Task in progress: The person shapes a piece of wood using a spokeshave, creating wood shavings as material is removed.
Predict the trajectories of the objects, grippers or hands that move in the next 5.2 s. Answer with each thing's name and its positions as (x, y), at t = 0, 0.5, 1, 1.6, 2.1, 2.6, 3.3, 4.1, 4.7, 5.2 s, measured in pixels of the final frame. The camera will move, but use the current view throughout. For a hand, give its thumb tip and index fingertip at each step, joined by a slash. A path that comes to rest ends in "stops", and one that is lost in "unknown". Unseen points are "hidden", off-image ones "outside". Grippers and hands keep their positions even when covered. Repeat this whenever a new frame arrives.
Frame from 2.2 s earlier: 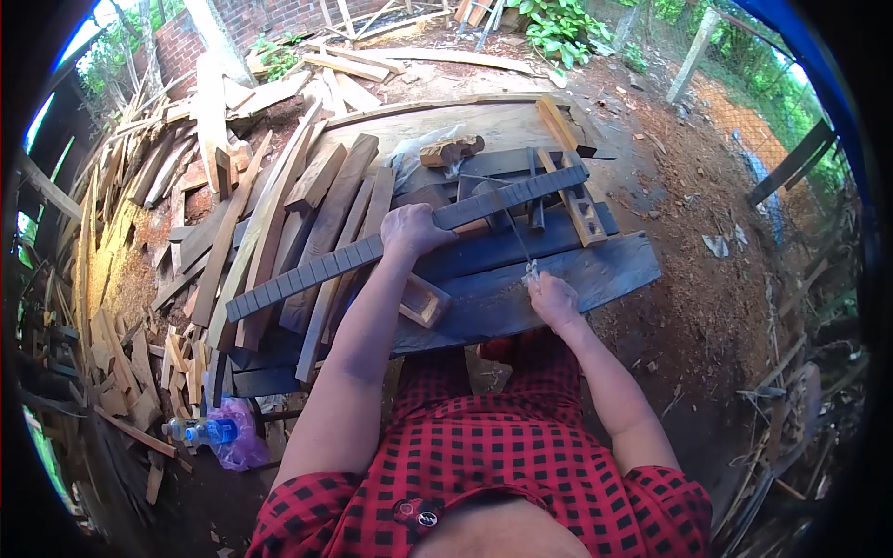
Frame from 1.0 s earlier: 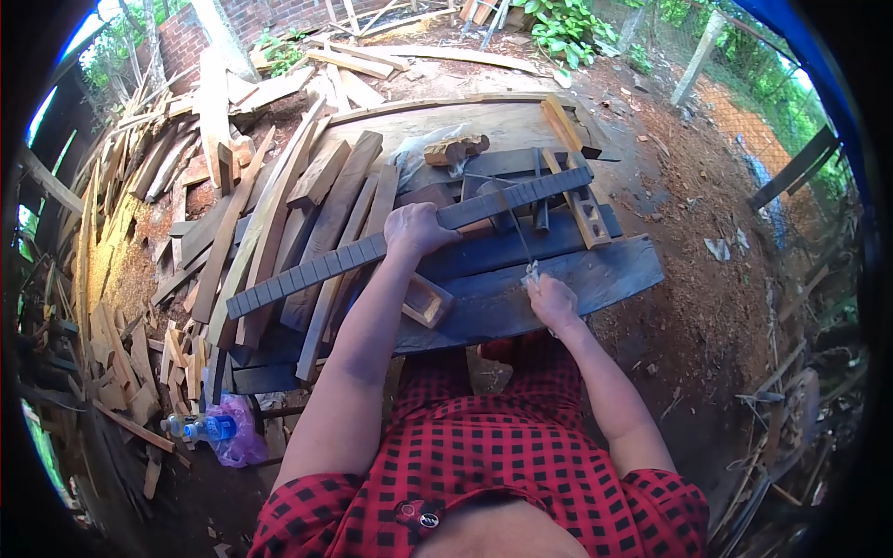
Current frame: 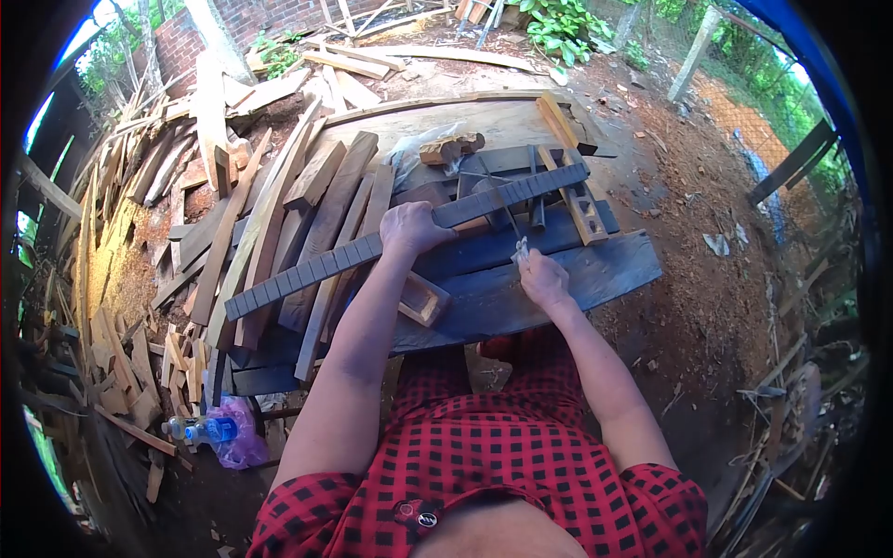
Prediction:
thin saw blade with cloth-wrapped handle: (515, 227) (522, 244) (522, 246) (524, 250) (517, 232) (514, 225) (507, 210) (523, 247) (530, 259) (511, 224)
right hand: (519, 258)/(528, 263) (526, 278)/(536, 285) (526, 277)/(535, 283) (528, 283)/(536, 289) (517, 259)/(526, 266) (519, 250)/(528, 253) (511, 232)/(518, 237) (529, 273)/(535, 277) (537, 288)/(545, 292) (516, 248)/(525, 253)

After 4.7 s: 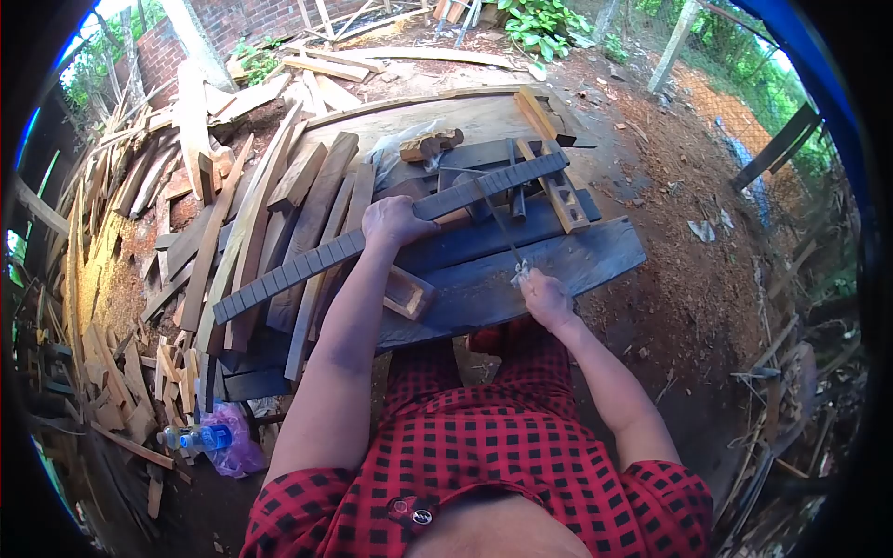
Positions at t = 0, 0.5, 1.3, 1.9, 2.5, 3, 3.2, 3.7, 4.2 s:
thin saw blade with cloth-wrapped handle: (512, 248) (491, 215) (488, 223) (485, 220) (493, 237) (484, 238) (476, 246) (468, 228) (478, 244)
right hand: (520, 276)/(529, 280) (498, 238)/(506, 243) (494, 248)/(502, 253) (489, 243)/(496, 247) (499, 269)/(507, 274) (491, 269)/(500, 273) (482, 273)/(492, 278) (474, 254)/(483, 258) (484, 272)/(493, 275)

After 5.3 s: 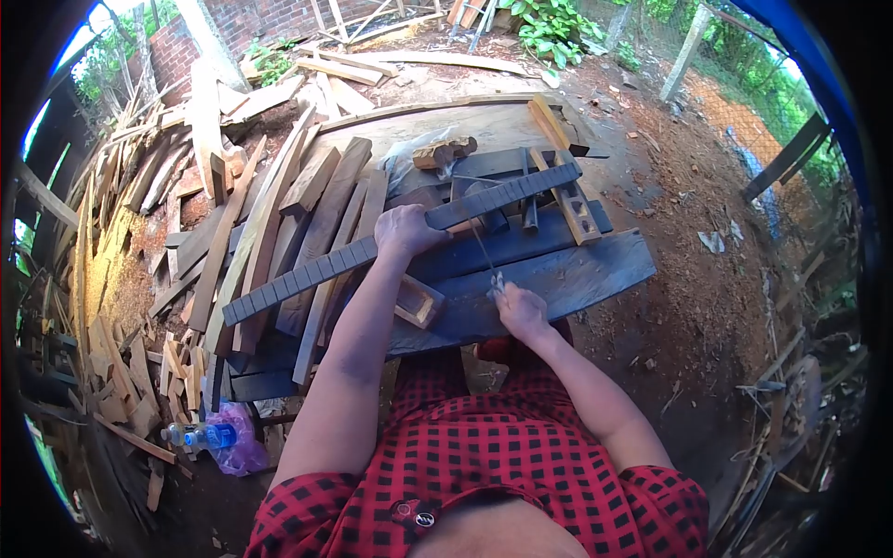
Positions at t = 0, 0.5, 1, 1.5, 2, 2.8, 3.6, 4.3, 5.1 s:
thin saw blade with cloth-wrapped handle: (490, 262) (478, 238) (477, 235) (488, 254) (483, 247) (482, 248) (492, 259) (480, 237) (480, 237)
right hand: (494, 289)/(504, 293) (482, 264)/(491, 268) (481, 258)/(489, 263) (490, 281)/(499, 285) (485, 273)/(492, 278) (484, 275)/(494, 278) (499, 288)/(506, 291) (483, 258)/(491, 264) (482, 261)/(490, 267)

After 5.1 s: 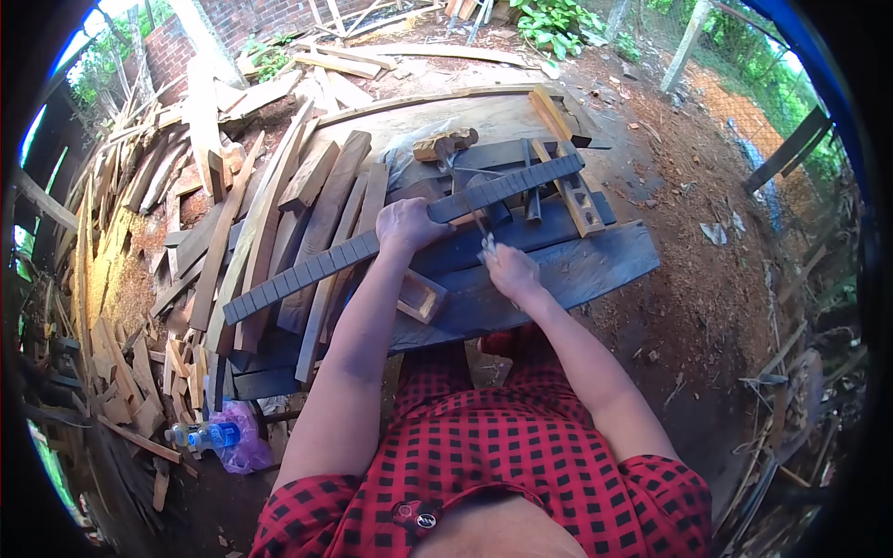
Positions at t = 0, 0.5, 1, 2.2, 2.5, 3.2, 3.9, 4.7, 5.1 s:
thin saw blade with cloth-wrapped handle: (483, 230) (477, 218) (477, 219) (478, 223) (493, 253) (486, 234) (477, 222) (484, 237) (480, 227)
right hand: (486, 255)/(494, 260) (480, 242)/(488, 248) (478, 242)/(486, 247) (480, 247)/(489, 253) (495, 280)/(505, 284) (489, 258)/(496, 264) (480, 245)/(487, 250) (486, 264)/(495, 268) (483, 253)/(490, 258)

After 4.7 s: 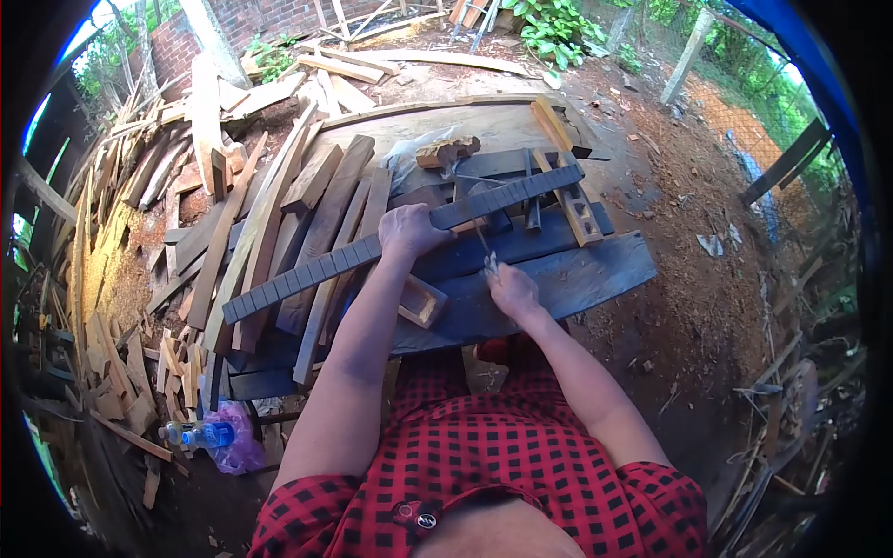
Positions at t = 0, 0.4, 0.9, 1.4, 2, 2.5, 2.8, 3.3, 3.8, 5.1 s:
thin saw blade with cloth-wrapped handle: (484, 244) (481, 234) (494, 265) (469, 250) (464, 248) (471, 260) (456, 238) (456, 236) (465, 248) (458, 238)
right hand: (486, 271)/(495, 275) (483, 260)/(490, 265) (499, 303)/(506, 310) (474, 280)/(485, 284) (467, 274)/(477, 278) (474, 286)/(484, 289) (460, 265)/(470, 269) (460, 260)/(469, 263) (470, 274)/(479, 279) (461, 265)/(470, 267)

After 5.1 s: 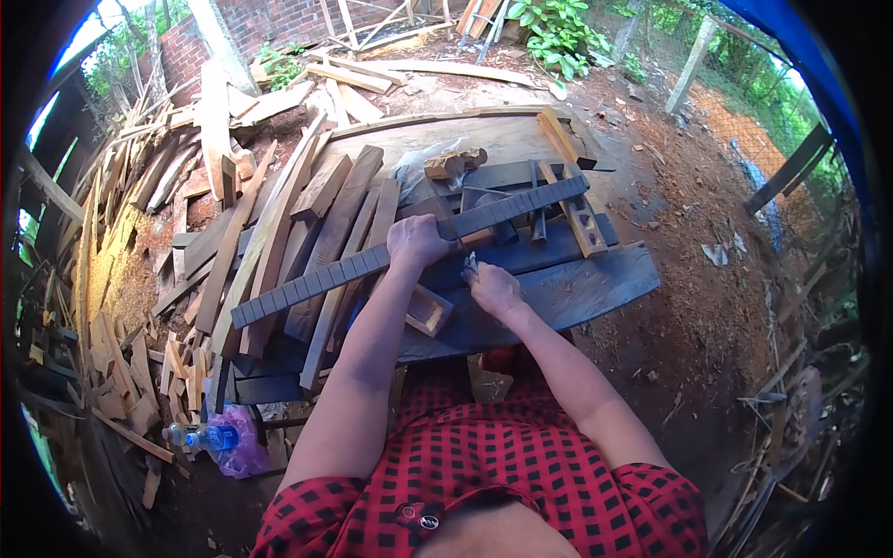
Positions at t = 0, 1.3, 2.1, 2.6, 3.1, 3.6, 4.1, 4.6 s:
thin saw blade with cloth-wrapped handle: (465, 248) (469, 256) (478, 270) (475, 271) (474, 269) (504, 249) (498, 243) (500, 235)
right hand: (467, 275)/(476, 277) (475, 285)/(481, 288) (482, 298)/(490, 301) (477, 298)/(486, 300) (476, 296)/(486, 298) (502, 279)/(507, 287) (496, 272)/(506, 279) (499, 264)/(508, 270)

